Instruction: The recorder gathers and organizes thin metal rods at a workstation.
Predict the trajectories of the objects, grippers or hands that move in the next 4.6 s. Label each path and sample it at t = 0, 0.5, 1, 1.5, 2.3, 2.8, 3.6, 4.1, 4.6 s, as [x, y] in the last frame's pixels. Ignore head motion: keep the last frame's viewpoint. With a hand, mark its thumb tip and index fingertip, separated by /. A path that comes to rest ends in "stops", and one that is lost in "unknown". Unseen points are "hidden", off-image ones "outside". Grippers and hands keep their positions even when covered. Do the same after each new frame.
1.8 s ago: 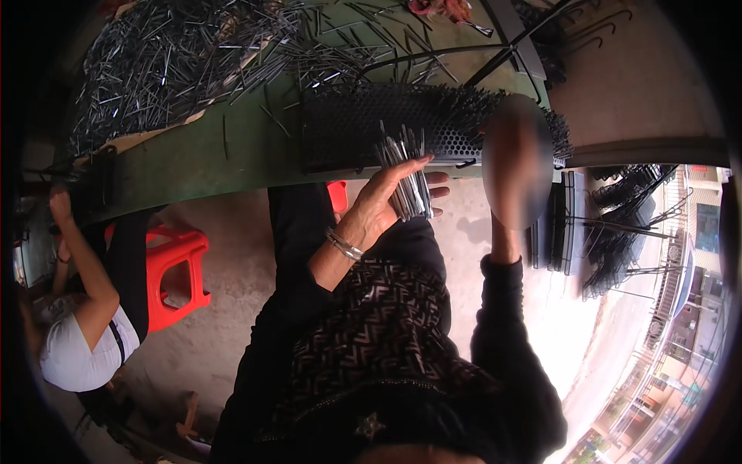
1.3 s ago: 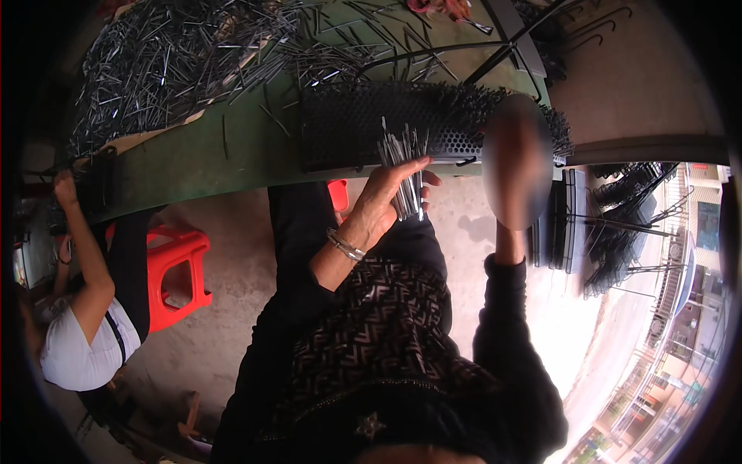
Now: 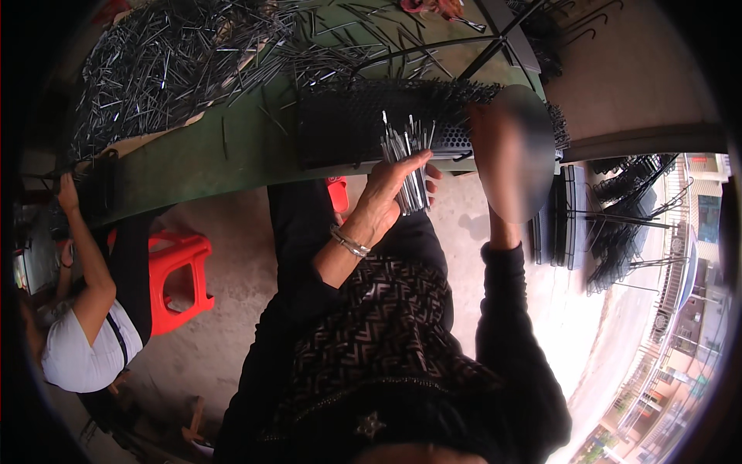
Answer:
bundle of thin metal rods: [408, 167] [411, 172] [407, 170] [414, 170] [420, 177] [427, 184] [414, 176] [417, 177] [418, 181]
left hand: [426, 153]/[431, 157] [438, 164]/[441, 165] [427, 156]/[434, 157] [435, 156]/[439, 160] [444, 171]/[445, 172] [452, 180]/[452, 179] [435, 163]/[437, 165] [437, 165]/[437, 165] [442, 174]/[444, 172]
right hand: [477, 111]/[475, 107] [442, 146]/[439, 146] [509, 127]/[507, 124] [493, 125]/[492, 123] [459, 149]/[451, 150] [469, 153]/[462, 154] [507, 131]/[502, 127] [479, 133]/[481, 125] [454, 152]/[450, 151]

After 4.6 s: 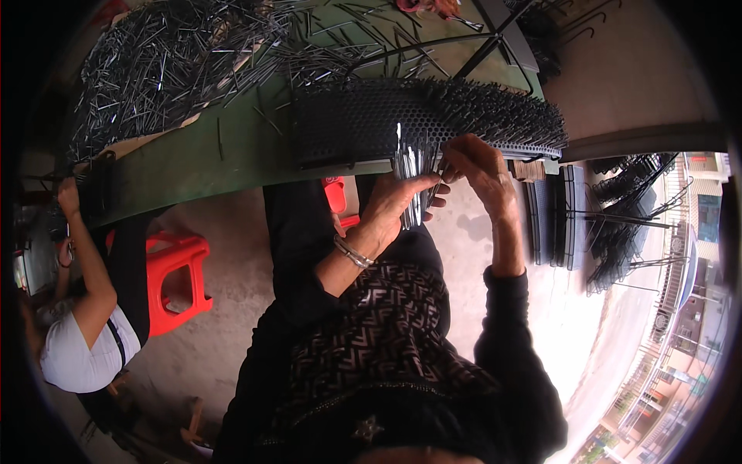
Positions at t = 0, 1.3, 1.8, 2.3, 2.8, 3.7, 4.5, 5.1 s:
bundle of thin metal rods: [414, 181] [390, 158] [385, 160] [387, 163] [391, 164] [389, 173] [383, 161] [393, 171]
left hand: [438, 174]/[440, 173] [407, 141]/[410, 144] [400, 144]/[408, 146] [408, 148]/[412, 147] [414, 152]/[418, 156] [408, 156]/[412, 162] [398, 143]/[408, 148] [415, 156]/[423, 159]
right hand: [451, 152]/[446, 151] [450, 74]/[447, 72] [423, 72]/[425, 67] [413, 128]/[412, 129] [421, 131]/[420, 134] [452, 84]/[455, 84] [442, 84]/[442, 79] [423, 124]/[424, 133]

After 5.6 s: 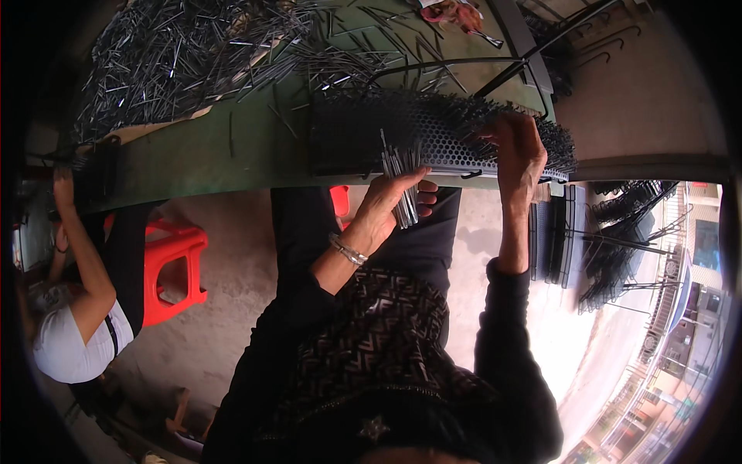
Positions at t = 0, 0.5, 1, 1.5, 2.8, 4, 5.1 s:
left hand: [425, 169]/[430, 174] [424, 171]/[429, 176] [427, 169]/[435, 172] [427, 167]/[432, 171] [441, 183]/[443, 182] [425, 174]/[433, 172] [438, 188]/[444, 186]
right hand: [499, 121]/[494, 119] [490, 119]/[487, 117] [484, 111]/[481, 111] [446, 135]/[448, 128] [465, 164]/[461, 164] [489, 125]/[486, 121] [456, 164]/[449, 167]

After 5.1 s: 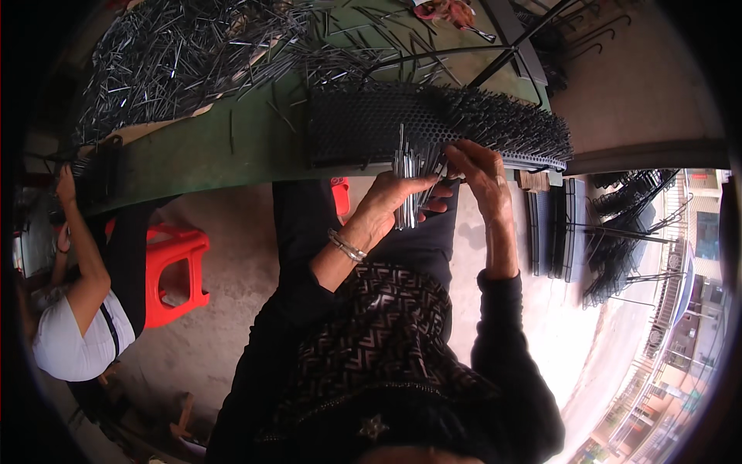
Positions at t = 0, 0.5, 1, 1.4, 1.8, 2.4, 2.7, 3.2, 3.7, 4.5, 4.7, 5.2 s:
left hand: [435, 175]/[441, 174] [440, 181]/[441, 182] [421, 161]/[428, 163] [421, 161]/[429, 163] [421, 164]/[428, 166] [430, 168]/[432, 173] [439, 179]/[443, 182] [446, 188]/[449, 188] [423, 161]/[428, 167] [420, 163]/[428, 163] [420, 163]/[427, 163] [435, 175]/[441, 176]
right hand: [452, 151]/[445, 154] [460, 164]/[456, 165] [510, 138]/[509, 133] [505, 138]/[502, 133] [492, 136]/[491, 131] [481, 139]/[486, 125] [449, 158]/[447, 160] [459, 165]/[454, 166] [499, 141]/[496, 138] [483, 133]/[482, 125] [484, 131]/[482, 123] [450, 152]/[451, 151]

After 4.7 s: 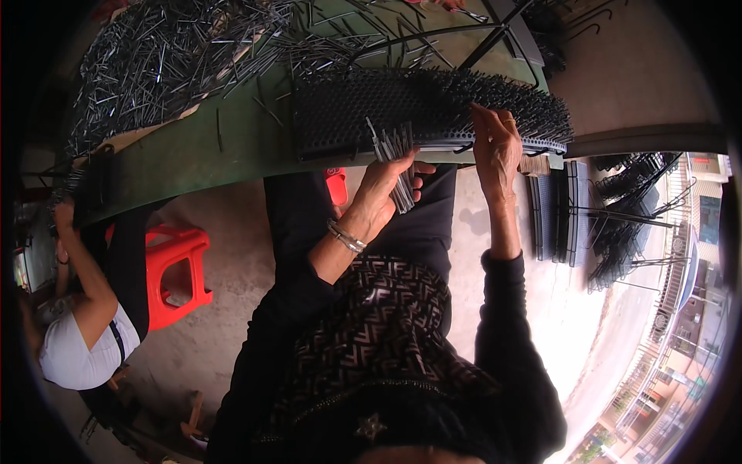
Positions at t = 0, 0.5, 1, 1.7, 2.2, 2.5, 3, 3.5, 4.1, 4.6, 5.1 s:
left hand: [413, 151]/[421, 150] [428, 162]/[435, 163] [431, 167]/[437, 169] [415, 148]/[423, 149] [412, 152]/[421, 149] [409, 150]/[416, 147] [412, 150]/[420, 153] [419, 153]/[426, 155] [426, 167]/[431, 167] [415, 149]/[421, 154] [411, 147]/[422, 151]
right hand: [478, 115]/[477, 107] [443, 138]/[444, 136] [443, 148]/[444, 154] [492, 120]/[490, 114] [484, 119]/[481, 115] [473, 115]/[472, 112] [463, 109]/[463, 100] [438, 130]/[439, 126] [444, 134]/[438, 139] [468, 124]/[462, 126] [486, 92]/[483, 90]

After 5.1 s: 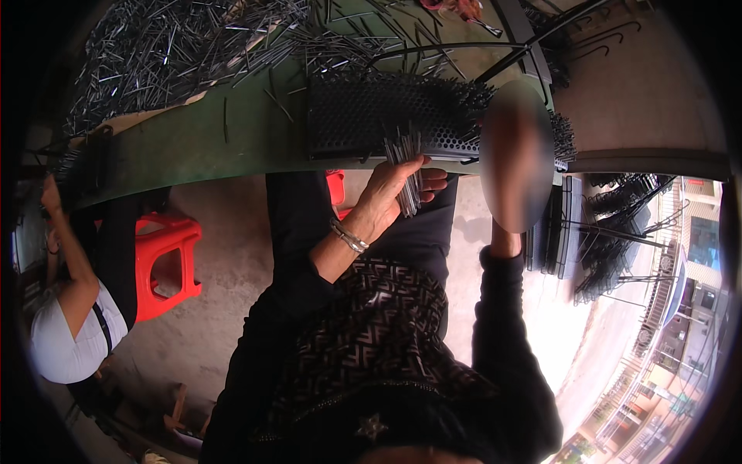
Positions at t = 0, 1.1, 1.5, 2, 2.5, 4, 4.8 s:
right hand: [501, 109]/[497, 106] [492, 106]/[488, 107] [488, 104]/[486, 104] [475, 111]/[472, 106] [476, 117]/[474, 110] [489, 91]/[483, 88] [479, 89]/[476, 91]

